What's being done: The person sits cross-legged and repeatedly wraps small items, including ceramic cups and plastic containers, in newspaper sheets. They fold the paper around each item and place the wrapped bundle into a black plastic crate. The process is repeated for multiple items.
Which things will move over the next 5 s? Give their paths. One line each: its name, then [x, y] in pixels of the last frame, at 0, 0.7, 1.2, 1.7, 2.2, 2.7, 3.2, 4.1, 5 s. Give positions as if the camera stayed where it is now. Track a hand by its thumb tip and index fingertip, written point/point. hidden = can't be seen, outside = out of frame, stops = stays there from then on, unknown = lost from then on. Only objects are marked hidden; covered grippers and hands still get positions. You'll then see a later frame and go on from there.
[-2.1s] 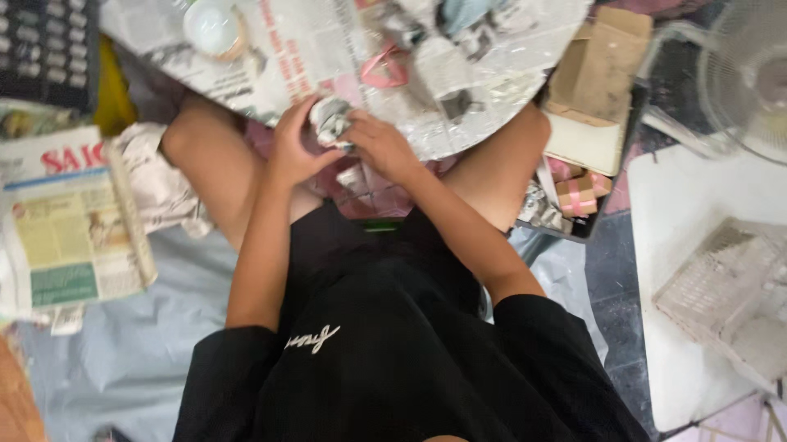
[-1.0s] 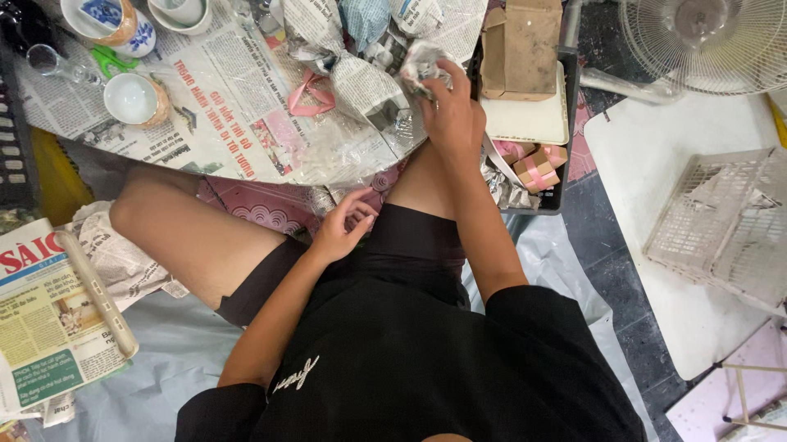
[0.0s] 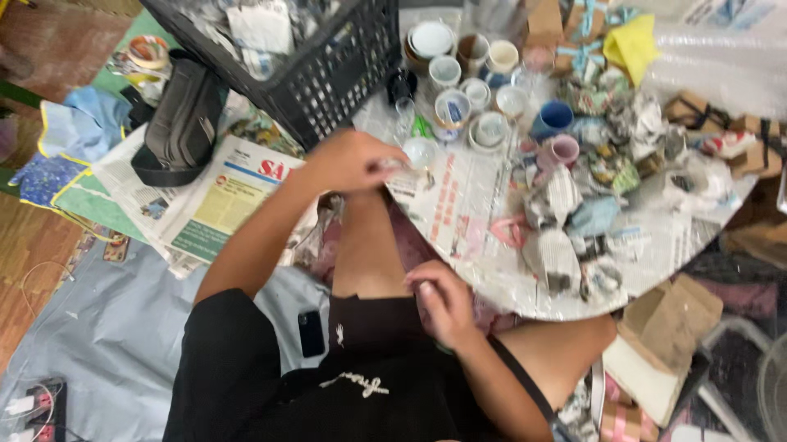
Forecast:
newspaper sheet with red masthead: hidden [244, 1] [258, 18] [257, 13] [265, 72] [460, 293] [457, 297] [446, 294] [441, 296]
left hand: [386, 170]/[398, 158] [272, 33]/[262, 27] [256, 28]/[246, 26] [250, 17]/[241, 2] [270, 58]/[272, 44] [447, 279]/[448, 258] [441, 285]/[444, 279] [425, 258]/[431, 260] [390, 251]/[396, 252]
right hand: [425, 288]/[413, 281] [339, 258]/[332, 243] [341, 255]/[335, 242] [341, 256]/[335, 243] [366, 271]/[362, 257] [459, 300]/[462, 290] [467, 307]/[472, 293] [477, 328]/[473, 303] [482, 328]/[507, 318]

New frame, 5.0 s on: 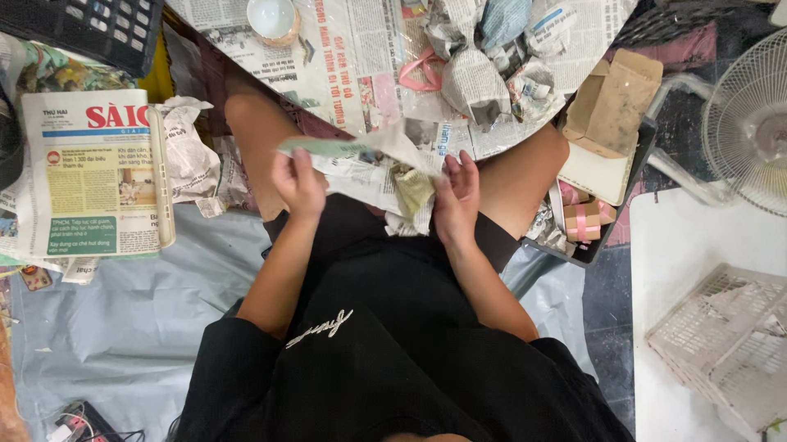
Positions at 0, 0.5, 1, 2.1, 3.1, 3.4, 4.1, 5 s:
small ceramic cup: [272, 17] [272, 17] [272, 17] [272, 17] hidden hidden hidden [384, 87]
newspaper sheet with red masthead: [381, 169] [359, 192] [390, 196] [393, 168] [350, 101] [356, 90] [364, 98] [370, 109]
left hand: [301, 148]/[310, 147] [336, 159]/[341, 154] [334, 156]/[343, 153] [328, 139]/[329, 121] [411, 138]/[395, 73] [404, 140]/[381, 74] [301, 19]/[300, 13] [391, 119]/[394, 99]
right hand: [436, 181]/[456, 159] [415, 193]/[416, 167] [414, 205]/[413, 192] [472, 133]/[483, 128] [414, 133]/[407, 112] [399, 136]/[394, 98] [391, 141]/[394, 99] [436, 124]/[456, 106]

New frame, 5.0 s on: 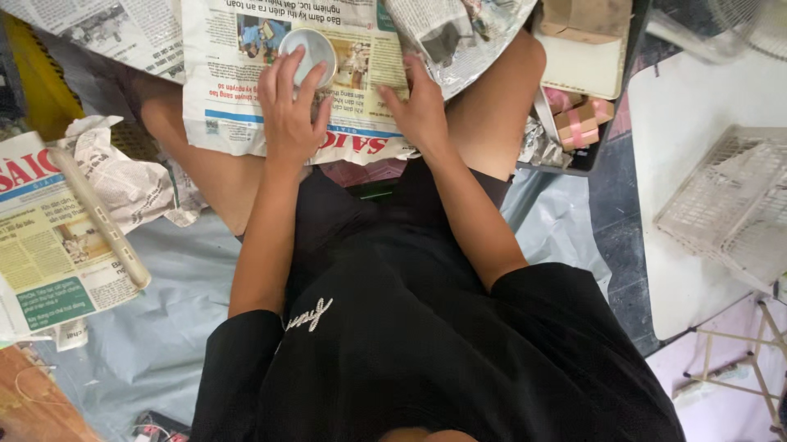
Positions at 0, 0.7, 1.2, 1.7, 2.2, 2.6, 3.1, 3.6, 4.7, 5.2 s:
newspaper sheet with red masthead: [301, 92] [277, 65] [290, 68] [316, 99] [321, 107] [315, 99] [311, 80] [316, 76] [319, 67] [320, 77]
left hand: [329, 96]/[324, 72] [317, 106]/[321, 96] outside [310, 110]/[312, 90] [319, 118]/[324, 81] [313, 110]/[325, 83] [312, 113]/[304, 75] [292, 96]/[280, 71] [336, 112]/[310, 56] [345, 122]/[314, 67]
right hand: [384, 85]/[401, 54] [329, 126]/[329, 85] [319, 126]/[330, 82] [323, 134]/[337, 99] [380, 142]/[347, 125] [348, 115]/[345, 105] [334, 69]/[343, 53] [332, 109]/[317, 70] [340, 109]/[320, 75] [356, 113]/[331, 69]

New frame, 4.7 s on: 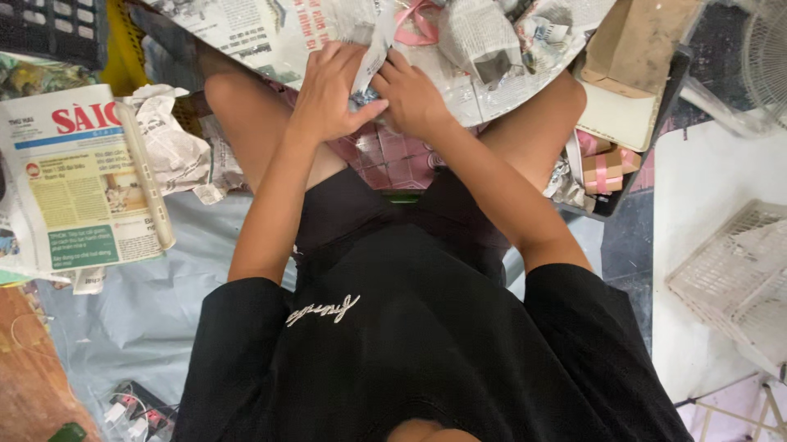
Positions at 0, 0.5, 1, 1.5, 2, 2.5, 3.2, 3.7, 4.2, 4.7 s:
newspaper sheet with red masthead: [369, 68] [370, 76] [370, 78] [492, 16] [504, 16] outside stops
left hand: [382, 109]/[369, 52] [388, 121]/[370, 64] [378, 111]/[362, 73] [352, 111]/[329, 78] [356, 118]/[348, 92] [358, 110]/[351, 87] [268, 67]/[267, 31] outside outside outside
right hand: [384, 109]/[372, 73] [401, 114]/[387, 67] [394, 94]/[379, 64] [497, 52]/[509, 20] [510, 50]/[522, 12] [403, 143]/[416, 94] [335, 141]/[302, 94] [184, 115]/[152, 56] [178, 109]/[156, 74] [267, 111]/[247, 79]

